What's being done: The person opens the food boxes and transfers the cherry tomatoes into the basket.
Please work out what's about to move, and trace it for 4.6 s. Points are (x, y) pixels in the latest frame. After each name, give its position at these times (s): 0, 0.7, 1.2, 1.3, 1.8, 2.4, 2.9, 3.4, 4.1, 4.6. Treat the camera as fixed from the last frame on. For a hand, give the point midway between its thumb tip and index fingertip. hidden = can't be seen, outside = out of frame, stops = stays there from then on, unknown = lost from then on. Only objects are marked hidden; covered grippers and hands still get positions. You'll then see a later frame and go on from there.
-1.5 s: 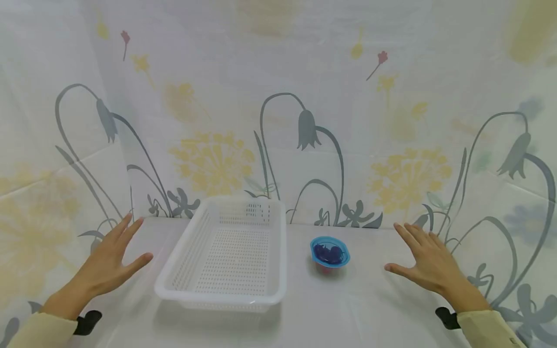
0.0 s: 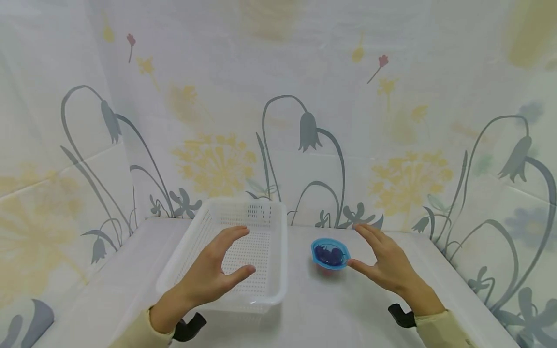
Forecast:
left hand: (255, 249) (301, 259) (323, 266) (325, 268) (334, 274) (325, 266) (322, 263) (326, 258) stops
right hand: (353, 244) (344, 240) (342, 242) (342, 242) (341, 245) (339, 246) (334, 251) (327, 251) (327, 255) (326, 256)

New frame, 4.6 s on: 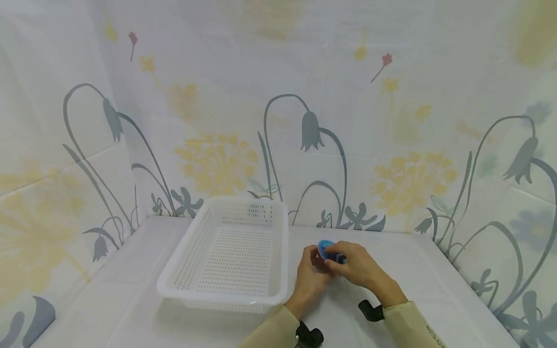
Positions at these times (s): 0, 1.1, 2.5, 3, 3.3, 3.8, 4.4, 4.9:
right hand: (327, 257) (333, 253) (338, 254) (339, 254) (339, 254) (338, 256) (333, 253) (331, 256)

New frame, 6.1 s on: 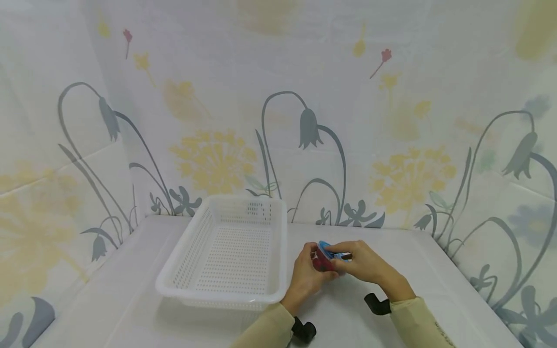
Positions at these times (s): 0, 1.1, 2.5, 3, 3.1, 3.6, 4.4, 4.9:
blue round lid: (332, 252) (334, 254) (331, 252) (330, 252) (330, 253) (332, 252) (337, 244) (340, 242)
right hand: (329, 254) (335, 256) (328, 255) (328, 256) (328, 255) (329, 252) (338, 241) (345, 237)

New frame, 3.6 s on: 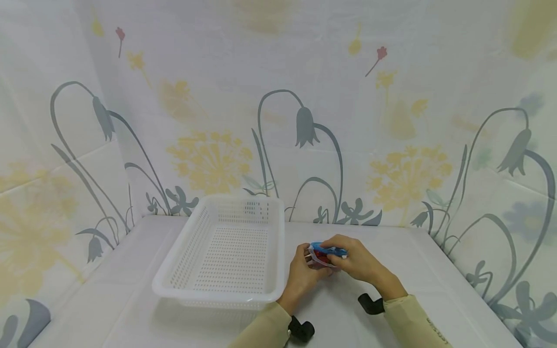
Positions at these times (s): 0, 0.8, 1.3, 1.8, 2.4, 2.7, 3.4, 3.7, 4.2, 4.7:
blue round lid: (329, 250) (334, 242) (338, 241) (344, 238) (364, 235) (367, 238) (370, 252) stops
right hand: (326, 251) (335, 239) (343, 235) (354, 229) (375, 227) (378, 230) (377, 240) (379, 244) (380, 250) (384, 255)

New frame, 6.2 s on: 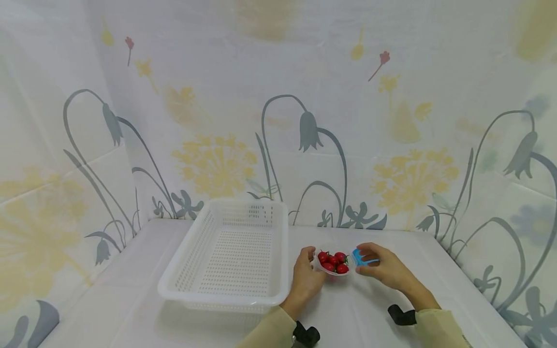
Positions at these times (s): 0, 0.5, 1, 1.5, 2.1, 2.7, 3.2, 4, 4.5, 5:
clear round food box: (332, 263) (335, 263) (341, 263) (345, 263) (341, 265) stops
red cherry tomato: (340, 257) (341, 257) (341, 258) (340, 258) (340, 257) (340, 257) (342, 257) (340, 256) (339, 254) (342, 237)
left hand: (321, 258) (325, 254) (334, 251) (346, 253) (349, 244) (342, 256) (346, 259) (341, 259) (340, 254) (346, 241)
right hand: (358, 257) (351, 258) (349, 258) stops

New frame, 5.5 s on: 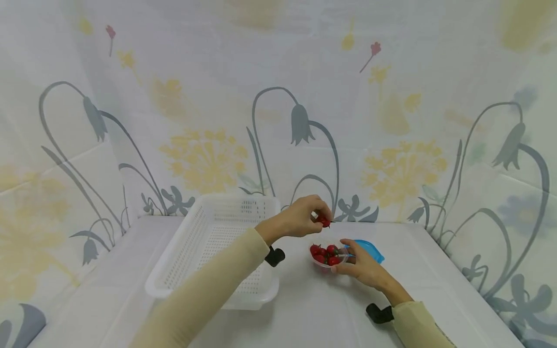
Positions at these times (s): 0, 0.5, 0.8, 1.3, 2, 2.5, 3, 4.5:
red cherry tomato: (323, 220) (283, 214) (268, 217) (261, 227) (258, 240) (255, 244) stops
left hand: (327, 224) (287, 217) (272, 220) (265, 229) (261, 240) (262, 228) (280, 219) (336, 245)

